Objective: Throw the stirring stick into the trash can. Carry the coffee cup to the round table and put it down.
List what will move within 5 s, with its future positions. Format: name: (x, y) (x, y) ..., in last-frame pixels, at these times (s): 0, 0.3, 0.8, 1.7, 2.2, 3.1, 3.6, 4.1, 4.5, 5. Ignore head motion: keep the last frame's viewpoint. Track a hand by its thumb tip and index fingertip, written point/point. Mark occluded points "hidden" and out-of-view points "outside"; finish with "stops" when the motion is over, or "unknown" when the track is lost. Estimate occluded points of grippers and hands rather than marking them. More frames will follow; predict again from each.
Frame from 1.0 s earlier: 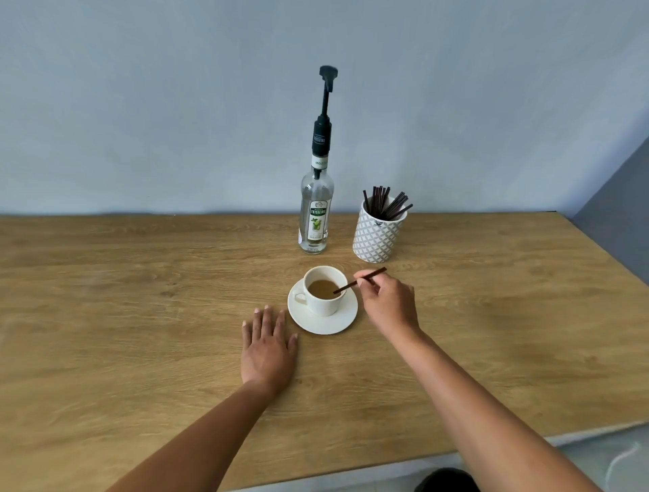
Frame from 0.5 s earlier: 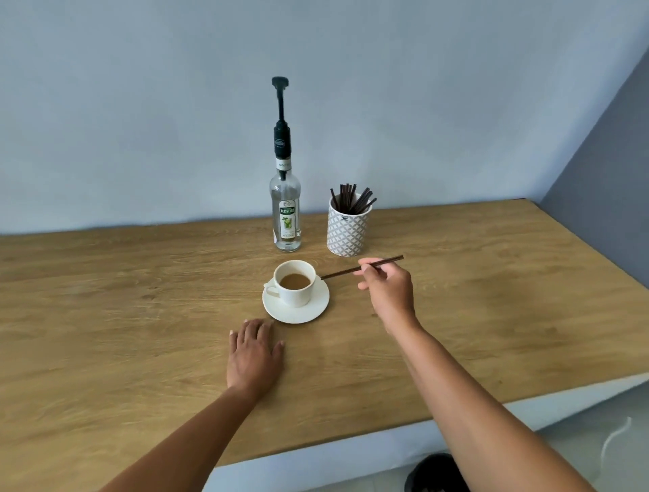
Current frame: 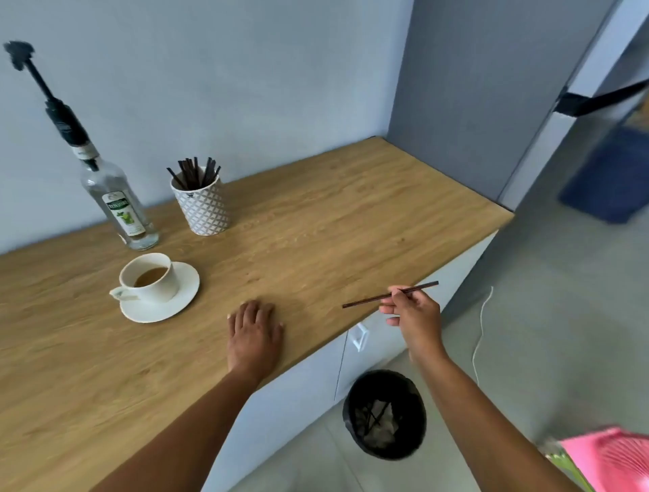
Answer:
dark brown stirring stick: (390, 295) (462, 347) (404, 393) hidden hidden hidden hidden hidden hidden hidden
white coffee cup: (149, 279) (149, 279) (149, 279) (149, 279) (149, 279) (162, 275) (163, 278) (153, 277) (138, 284) (75, 326)
white saucer: (160, 293) (160, 293) (160, 293) (160, 293) (160, 293) (168, 295) (170, 296) (165, 295) (151, 300) (95, 341)
left hand: (279, 320)/(269, 303) (311, 302)/(295, 284) (314, 299)/(296, 282) (247, 312)/(255, 302) (131, 313)/(114, 310) (133, 296)/(123, 282) (134, 309)/(127, 301) (129, 306)/(118, 298) (114, 318)/(104, 310) (52, 374)/(33, 369)
right hand: (396, 293)/(389, 291) (464, 349)/(459, 345) (447, 362)/(448, 352) (292, 293)/(281, 289) (192, 282)/(187, 271) (197, 283)/(200, 264) (190, 277)/(188, 269) (187, 275)/(182, 262) (172, 278)/(162, 267) (118, 310)/(96, 301)

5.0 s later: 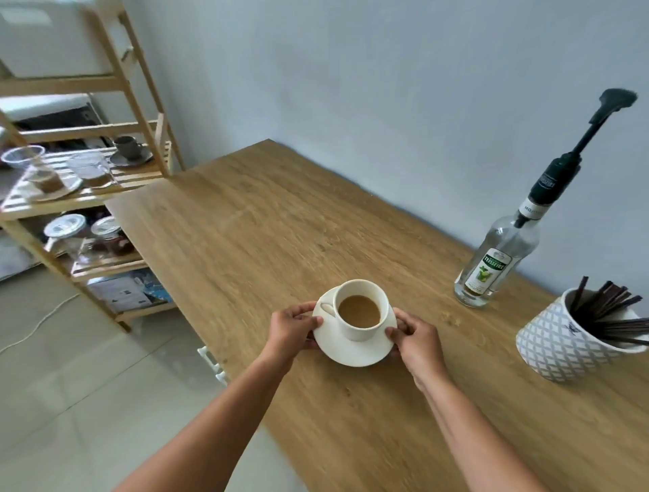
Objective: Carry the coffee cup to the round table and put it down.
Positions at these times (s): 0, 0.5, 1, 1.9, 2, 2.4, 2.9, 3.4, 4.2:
white coffee cup: (359, 310) (193, 340) outside outside outside hidden hidden hidden hidden
white saucer: (354, 330) (195, 363) outside outside outside outside hidden hidden hidden
left hand: (320, 321)/(319, 309) (146, 367)/(147, 351) outside outside outside unknown
right hand: (387, 329)/(386, 306) (233, 351)/(222, 327) outside outside outside outside unknown

